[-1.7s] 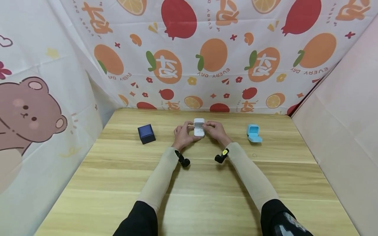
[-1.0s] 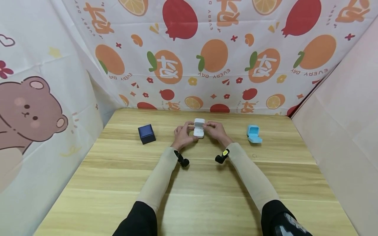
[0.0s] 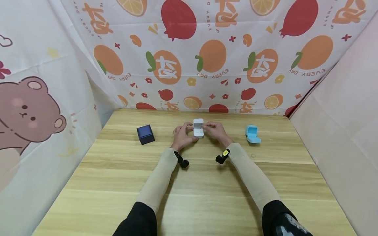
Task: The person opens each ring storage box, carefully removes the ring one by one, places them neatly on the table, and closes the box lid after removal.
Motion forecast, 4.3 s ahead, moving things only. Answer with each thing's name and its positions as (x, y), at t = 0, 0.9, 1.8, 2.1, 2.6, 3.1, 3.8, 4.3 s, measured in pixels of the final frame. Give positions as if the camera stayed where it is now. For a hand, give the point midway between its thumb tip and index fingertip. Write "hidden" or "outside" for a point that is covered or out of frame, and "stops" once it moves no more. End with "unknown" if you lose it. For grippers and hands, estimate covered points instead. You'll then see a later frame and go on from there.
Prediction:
small metal ring: (202, 128) (201, 130) (201, 132) (200, 135) (200, 137) (199, 138) stops
right hand: (193, 127) (193, 128) (194, 132) (193, 134) (192, 136) (192, 137) stops

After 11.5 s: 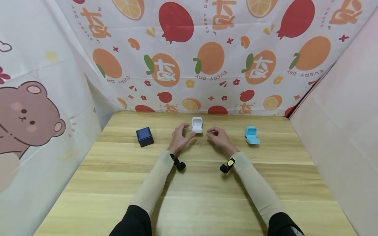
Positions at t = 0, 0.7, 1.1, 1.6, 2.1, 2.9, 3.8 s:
left hand: (182, 129) (177, 122) (169, 121) (157, 122) (144, 123) (127, 130) (127, 137)
right hand: (197, 132) (198, 123) (192, 120) (182, 118) (173, 119) (165, 119) (151, 125)

